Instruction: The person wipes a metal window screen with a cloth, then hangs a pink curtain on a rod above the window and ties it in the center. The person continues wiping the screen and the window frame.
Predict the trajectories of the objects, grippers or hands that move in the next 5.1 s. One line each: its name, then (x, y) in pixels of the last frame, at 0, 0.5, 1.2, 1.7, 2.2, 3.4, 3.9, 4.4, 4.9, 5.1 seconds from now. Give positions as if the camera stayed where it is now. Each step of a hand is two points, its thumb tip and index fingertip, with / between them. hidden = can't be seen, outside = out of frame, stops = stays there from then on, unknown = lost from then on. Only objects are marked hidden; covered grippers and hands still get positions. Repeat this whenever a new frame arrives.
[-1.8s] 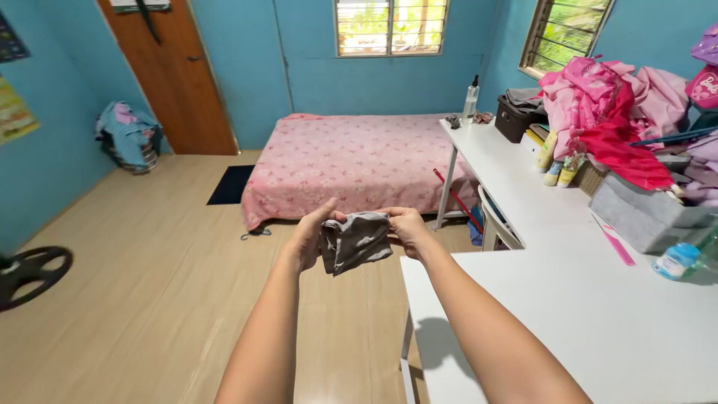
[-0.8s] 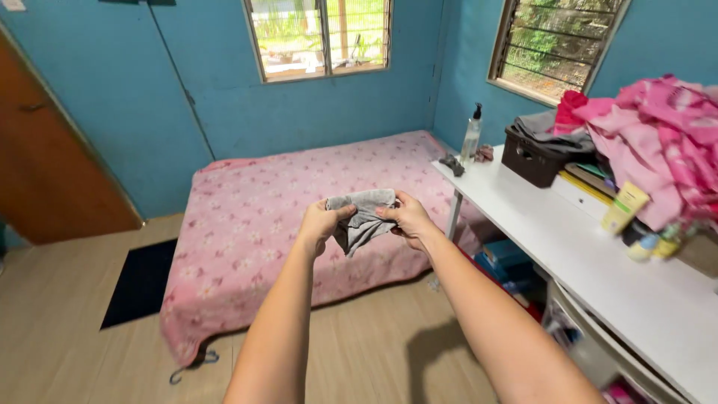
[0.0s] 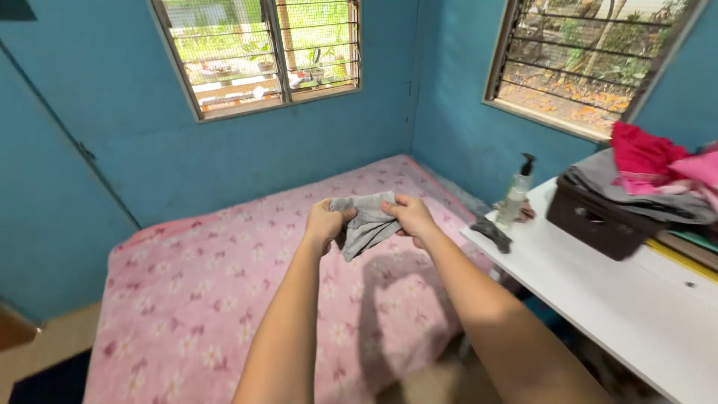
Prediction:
gray cleaning cloth: (366, 221) (352, 155) (424, 75) (462, 45) (488, 24) outside outside outside outside outside
left hand: (353, 211)/(351, 206) (341, 147)/(342, 143) (417, 67)/(420, 66) (453, 39)/(460, 38) outside/(487, 17) outside outside outside stops
right hand: (383, 204)/(383, 206) (367, 144)/(367, 146) (445, 63)/(451, 66) (483, 32)/(490, 37) (505, 6)/(513, 3) outside outside outside outside outside

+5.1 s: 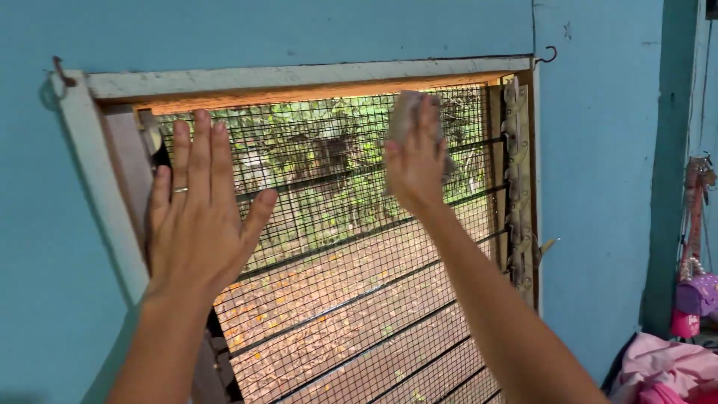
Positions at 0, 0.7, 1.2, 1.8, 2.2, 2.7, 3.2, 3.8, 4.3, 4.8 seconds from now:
gray cleaning cloth: (413, 135) (497, 128) (294, 234) (301, 233) (383, 209) (478, 176) (487, 173) (297, 292) (309, 284) (396, 248)
left hand: (271, 188)/(216, 125) (275, 196)/(232, 135) (256, 188)/(212, 127) (269, 199)/(216, 136) (279, 225)/(251, 161) (286, 293)/(265, 242) (277, 272)/(269, 231) (288, 291)/(265, 249) (282, 294)/(273, 254) (283, 295)/(273, 258)
right hand: (389, 136)/(419, 99) (498, 129)/(484, 123) (266, 264)/(279, 208) (269, 273)/(273, 229) (369, 218)/(384, 175) (475, 179)/(482, 152) (484, 178)/(483, 161) (248, 352)/(256, 290) (280, 321)/(274, 284) (383, 267)/(387, 229)

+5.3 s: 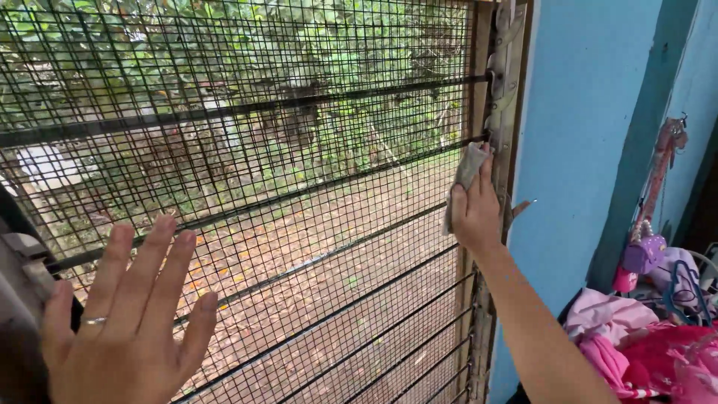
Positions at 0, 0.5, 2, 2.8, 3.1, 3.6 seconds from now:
gray cleaning cloth: (466, 182) (469, 188) (341, 293) (462, 233) (463, 273) (248, 390)
left hand: (202, 298)/(184, 248) (207, 288)/(184, 235) (227, 365)/(176, 309) (245, 351)/(194, 303) (230, 371)/(188, 324) outside/(183, 391)
right hand: (460, 186)/(478, 156) (465, 195)/(476, 177) (323, 319)/(326, 274) (456, 243)/(468, 220) (479, 271)/(464, 258) outside/(222, 398)

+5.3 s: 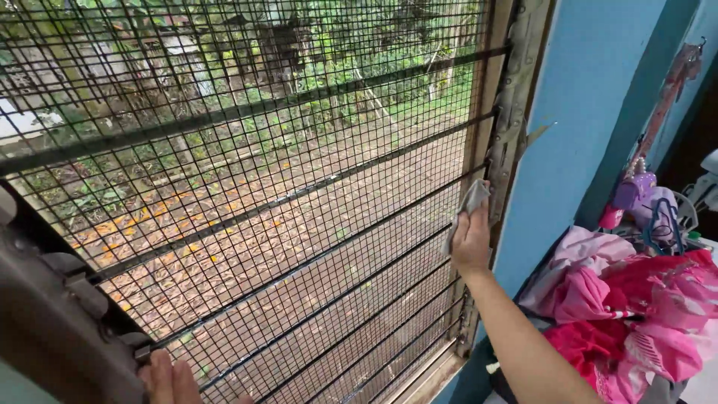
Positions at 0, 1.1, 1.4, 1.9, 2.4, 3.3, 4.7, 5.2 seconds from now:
gray cleaning cloth: (470, 209) (238, 356) (284, 326) (368, 277) (445, 238) (364, 312) (377, 255) (454, 216)
left hand: (241, 391)/(184, 363) outside/(221, 383) outside/(211, 376) outside/(222, 373) outside/(239, 378) (282, 376)/(277, 339) (407, 290)/(395, 254) (464, 261)/(463, 223)
right hand: (464, 213)/(478, 187) outside/(206, 350) (261, 350)/(264, 310) (360, 282)/(374, 245) (443, 235)/(461, 211) (356, 335)/(372, 301) (360, 281)/(374, 253) (437, 248)/(457, 224)

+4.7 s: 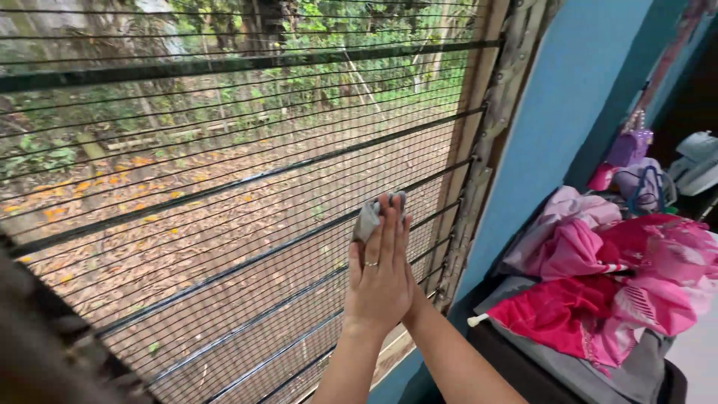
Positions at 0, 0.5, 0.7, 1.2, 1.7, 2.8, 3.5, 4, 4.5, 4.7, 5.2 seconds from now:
gray cleaning cloth: (375, 221) (454, 188) (455, 193) (380, 242) (157, 335) (379, 220) (455, 181) (311, 273) (168, 394) (218, 360) (366, 250)
left hand: (405, 263)/(396, 220) (465, 236)/(465, 194) (470, 244)/(469, 199) (420, 303)/(408, 247) (248, 353)/(188, 318) (421, 251)/(405, 206) (476, 238)/(485, 200) (377, 322)/(362, 267) (272, 376)/(208, 352) (305, 353)/(253, 318) (415, 274)/(408, 229)
right hand: (353, 251)/(374, 215) (433, 223)/(455, 198) (432, 227)/(449, 205) (365, 278)/(384, 243) (165, 368)/(139, 331) (372, 237)/(383, 201) (430, 215)/(446, 191) (294, 316)/(289, 276) outside/(142, 378) (214, 372)/(199, 330) (362, 250)/(385, 217)

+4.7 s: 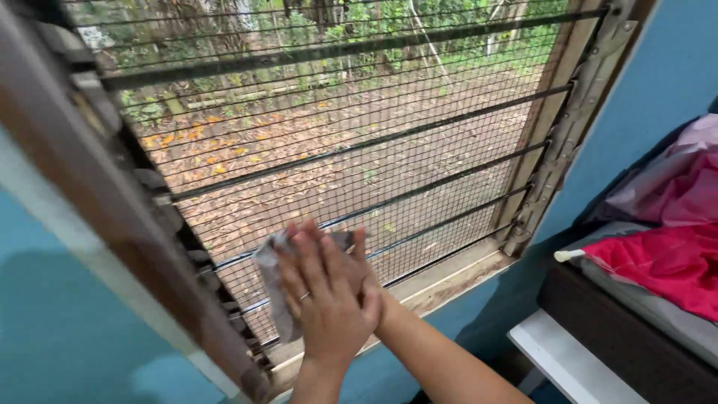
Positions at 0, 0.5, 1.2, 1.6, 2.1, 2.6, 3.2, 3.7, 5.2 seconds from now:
gray cleaning cloth: (294, 272) (437, 194) (504, 181) (485, 187) (355, 260) (291, 252) (346, 233) (487, 183) (292, 294)
left hand: (370, 282)/(326, 239) (487, 224)/(485, 175) (527, 230)/(557, 207) (515, 229)/(528, 191) (384, 305)/(378, 276) (294, 297)/(270, 258) (338, 271)/(330, 232) (464, 218)/(466, 201) (305, 319)/(276, 289)
right hand: (289, 283)/(280, 241) (432, 194)/(462, 159) (490, 203)/(506, 173) (487, 193)/(514, 168) (357, 278)/(352, 249) (293, 288)/(282, 257) (349, 259)/(345, 232) (478, 203)/(489, 182) (308, 321)/(300, 307)

